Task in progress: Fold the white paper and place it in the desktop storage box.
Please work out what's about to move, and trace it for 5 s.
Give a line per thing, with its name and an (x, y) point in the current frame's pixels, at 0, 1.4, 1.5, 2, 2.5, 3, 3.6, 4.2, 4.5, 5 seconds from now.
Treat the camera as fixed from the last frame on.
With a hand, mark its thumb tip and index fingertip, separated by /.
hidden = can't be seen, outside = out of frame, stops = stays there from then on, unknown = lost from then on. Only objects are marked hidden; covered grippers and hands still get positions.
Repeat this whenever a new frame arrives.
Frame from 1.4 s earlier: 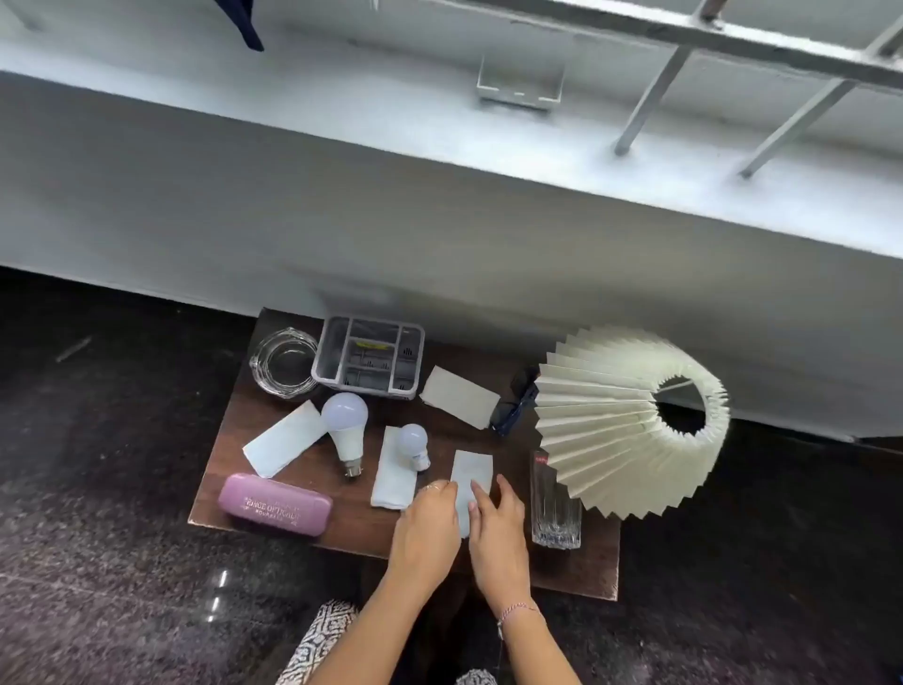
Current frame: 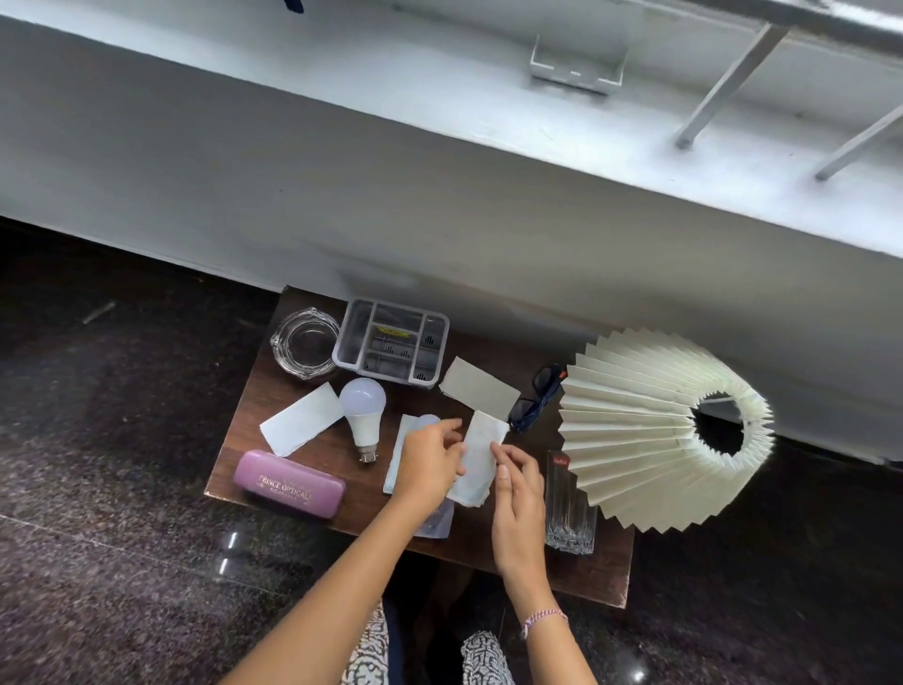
folded white paper: (478, 458) (400, 295) (400, 300) (401, 310) stops
folded white paper: (302, 419) (302, 419) (302, 419) (302, 419) (302, 419) (302, 419) (310, 412) (302, 387) (326, 363) (368, 310)
left hand: (459, 439)/(457, 415) (376, 293)/(381, 286) (376, 298)/(380, 292) (372, 309)/(377, 299) (329, 341)/(334, 333) (273, 406)/(274, 399) (292, 409)/(290, 397) (282, 393)/(278, 393) (308, 381)/(307, 374) (330, 340)/(353, 312)
right hand: (502, 463)/(490, 439) (422, 295)/(425, 288) (419, 300)/(426, 296) (413, 319)/(419, 314) (410, 327)/(413, 318) (310, 416)/(306, 404) (309, 431)/(308, 416) (309, 411)/(300, 407) (354, 361)/(316, 366) (396, 325)/(348, 323)

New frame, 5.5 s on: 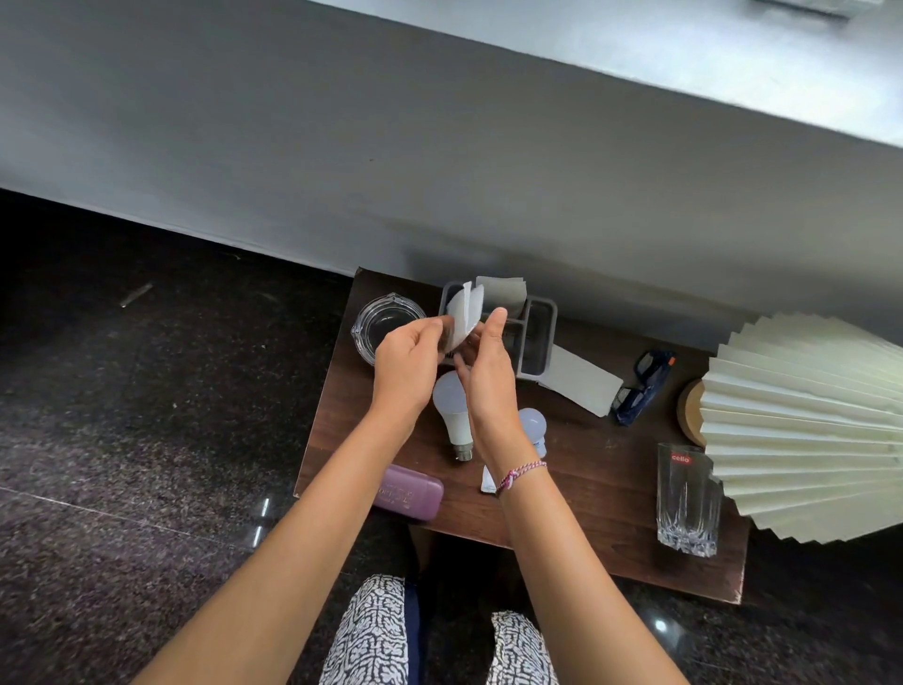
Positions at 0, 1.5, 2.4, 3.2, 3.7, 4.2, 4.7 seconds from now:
folded white paper: (488, 480) (505, 446) (500, 444) (528, 361) (559, 350) (563, 331) (555, 335)
left hand: (435, 323)/(454, 318) (494, 466)/(500, 465) (489, 445)/(499, 449) (520, 368)/(504, 368) (551, 369)/(544, 367) (537, 360)/(560, 323) (540, 348)/(552, 318)
right hand: (496, 306)/(447, 313) (522, 461)/(508, 476) (506, 493)/(498, 447) (559, 383)/(575, 354) (609, 340)/(556, 340) (611, 316)/(553, 312) (606, 319)/(555, 311)

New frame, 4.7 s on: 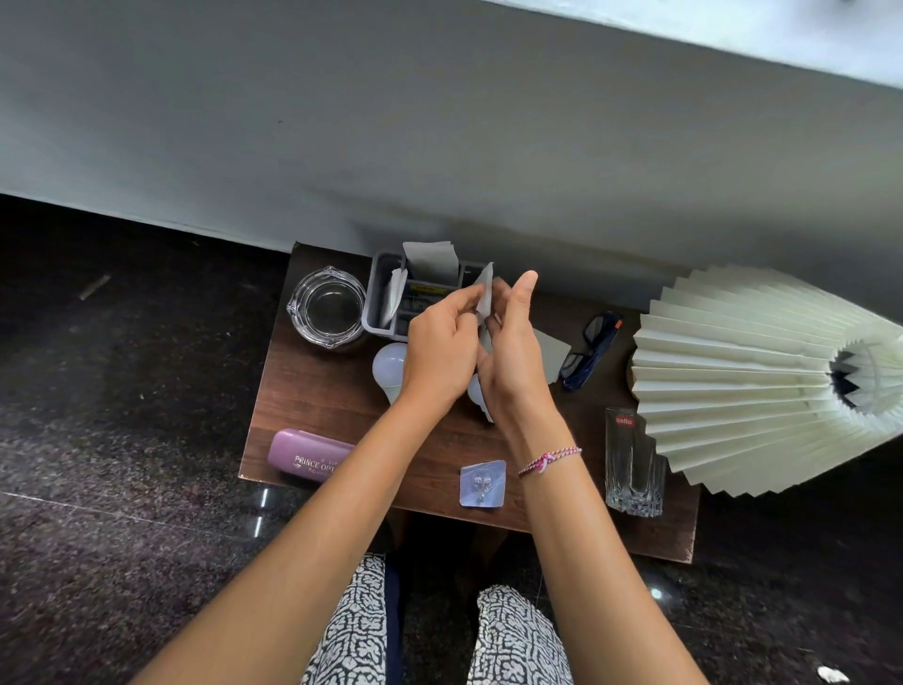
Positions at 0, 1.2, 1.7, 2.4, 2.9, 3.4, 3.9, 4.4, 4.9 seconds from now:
folded white paper: (552, 354) (539, 340) (527, 338) (514, 344) (496, 367) (441, 357) (424, 305) (414, 303) (418, 317)
left hand: (464, 312)/(479, 281) (519, 357)/(517, 339) (511, 360)/(511, 347) (506, 356)/(514, 338) (461, 370)/(448, 351) (432, 363)/(423, 355) (411, 299)/(405, 284) (404, 293)/(400, 275) (399, 314)/(401, 304)
right hand: (522, 276)/(481, 274) (532, 377)/(539, 352) (536, 366)/(542, 334) (538, 388)/(528, 361) (524, 407)/(511, 380) (458, 398)/(451, 368) (450, 313)/(457, 249) (444, 310)/(437, 279) (445, 328)/(440, 295)

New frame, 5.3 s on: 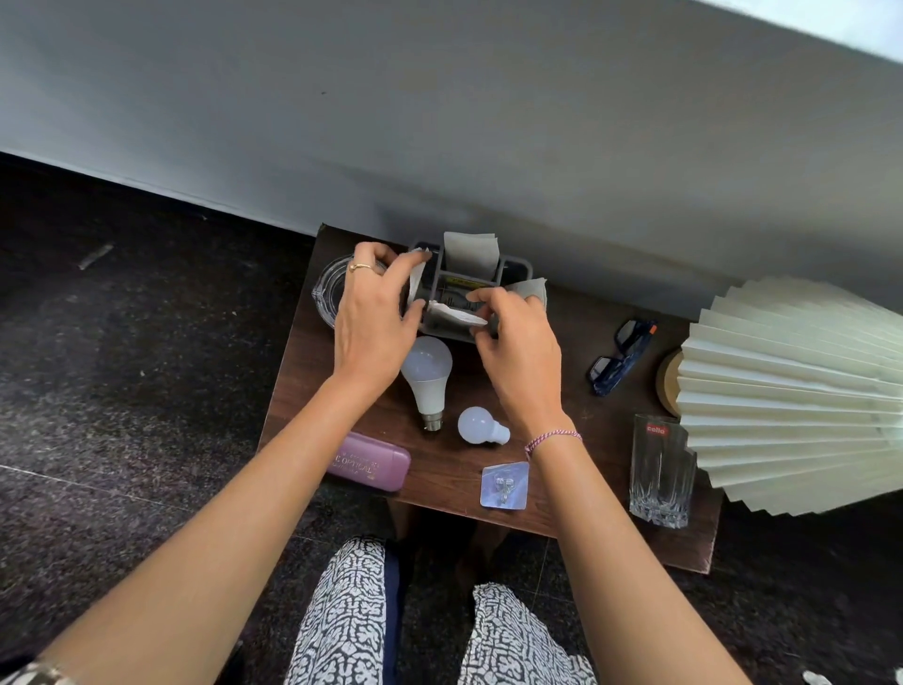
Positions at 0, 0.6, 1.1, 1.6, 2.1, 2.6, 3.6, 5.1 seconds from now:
folded white paper: (457, 314) (457, 330) (456, 338) (458, 326) (455, 344) (455, 344) (458, 326) (452, 340)
left hand: (418, 304)/(420, 252) (414, 290)/(403, 253) (408, 313)/(378, 269) (402, 314)/(383, 284) (399, 315)/(383, 296) (401, 314)/(393, 300) (404, 315)/(398, 303) (389, 344)/(378, 332)
right hand: (484, 326)/(474, 296) (491, 338)/(474, 304) (483, 347)/(485, 326) (486, 327)/(489, 300) (557, 336)/(562, 307) (511, 333)/(527, 318) (486, 337)/(496, 295) (537, 367)/(530, 359)

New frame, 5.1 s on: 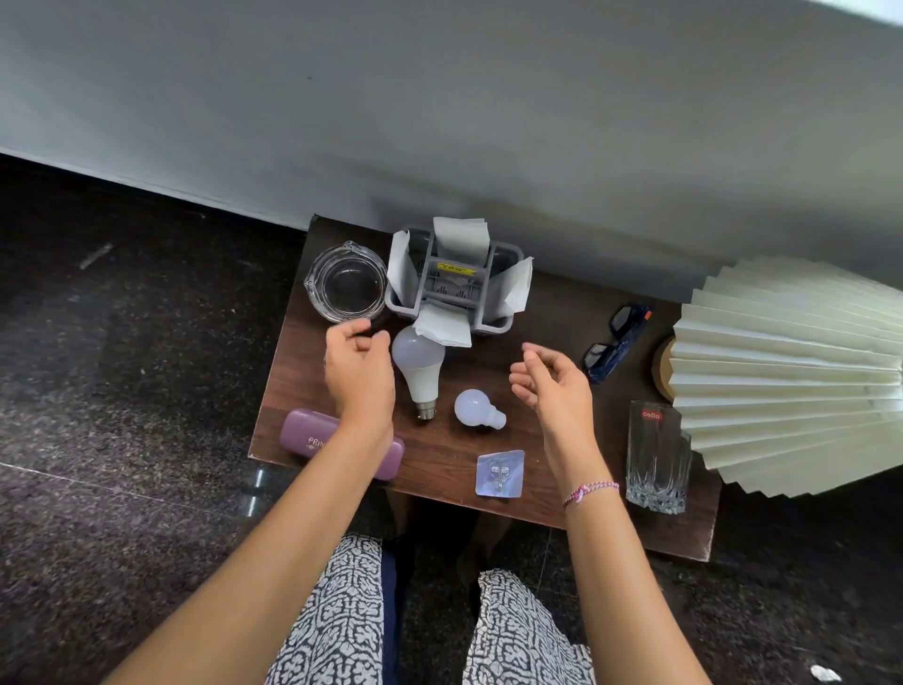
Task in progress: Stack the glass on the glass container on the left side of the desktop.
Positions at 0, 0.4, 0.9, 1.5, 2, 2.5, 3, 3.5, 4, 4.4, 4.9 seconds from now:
clear drinking glass with red label: (659, 458) (659, 458) (659, 458) (659, 458) (658, 461) (624, 462) (582, 460) (490, 448) (399, 420) (353, 380) (331, 294)
left hand: (379, 330)/(369, 318) (477, 400)/(479, 390) (579, 435)/(590, 430) (628, 429)/(623, 425) (631, 429)/(639, 438) (589, 437)/(606, 444) (566, 404)/(551, 444) (469, 405)/(456, 434) (366, 385)/(359, 409) (316, 349)/(315, 364) (292, 276)/(286, 285)
right hand: (529, 352)/(522, 344) (562, 408)/(550, 395) (638, 483)/(630, 456) (704, 479)/(693, 479) (693, 470)/(690, 475) (663, 458)/(654, 455) (619, 455)/(610, 442) (559, 429)/(512, 442) (424, 398)/(430, 421) (368, 365)/(373, 382) (342, 288)/(357, 288)

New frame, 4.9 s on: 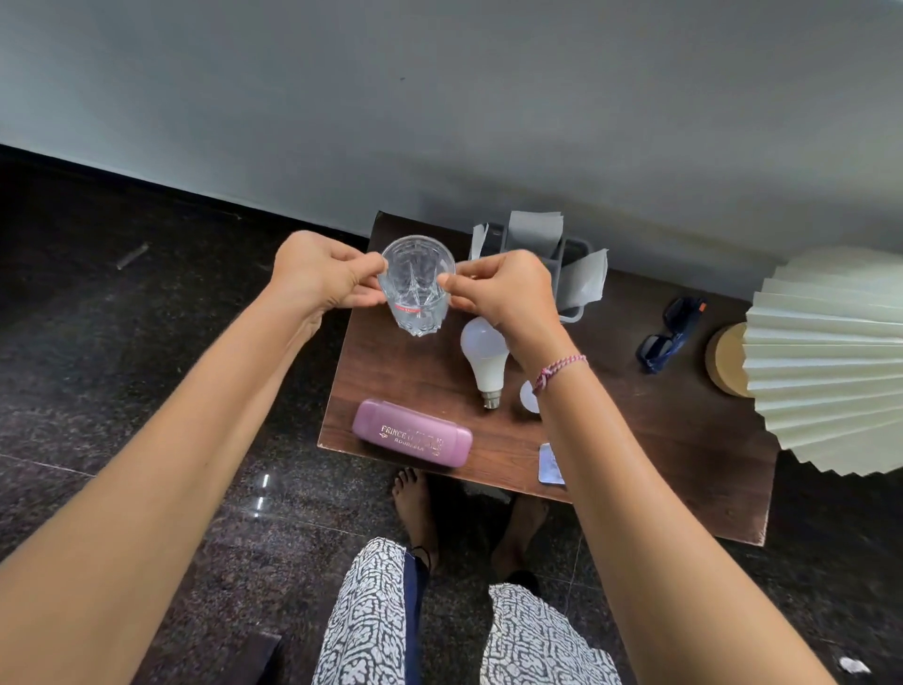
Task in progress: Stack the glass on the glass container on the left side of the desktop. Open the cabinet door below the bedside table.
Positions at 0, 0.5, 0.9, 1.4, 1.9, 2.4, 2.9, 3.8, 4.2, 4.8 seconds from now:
clear drinking glass with red label: (418, 284) (416, 251) (416, 257) (414, 261) stops
brown wooden cabinet door: hidden hidden hidden hidden hidden hidden hidden (452, 483) (442, 511) (433, 510)
brown wooden cabinet door: hidden hidden hidden hidden hidden hidden hidden (588, 512) (602, 529) (620, 545)
left hand: (384, 266)/(380, 274) (385, 234)/(378, 239) (388, 247)/(380, 248) (390, 245)/(380, 252) (383, 336)/(385, 334) (483, 446)/(483, 439) (544, 543)/(553, 545) (477, 490)/(446, 484) (489, 522)/(430, 512) (518, 536)/(486, 534)
right hand: (438, 277)/(447, 278) (442, 239)/(444, 240) (439, 245)/(445, 244) (441, 246)/(439, 261) (476, 324)/(455, 345) (554, 436)/(529, 443) (616, 539)/(590, 532) (569, 513)/(578, 510) (561, 515)/(606, 532) (549, 519)/(551, 531)

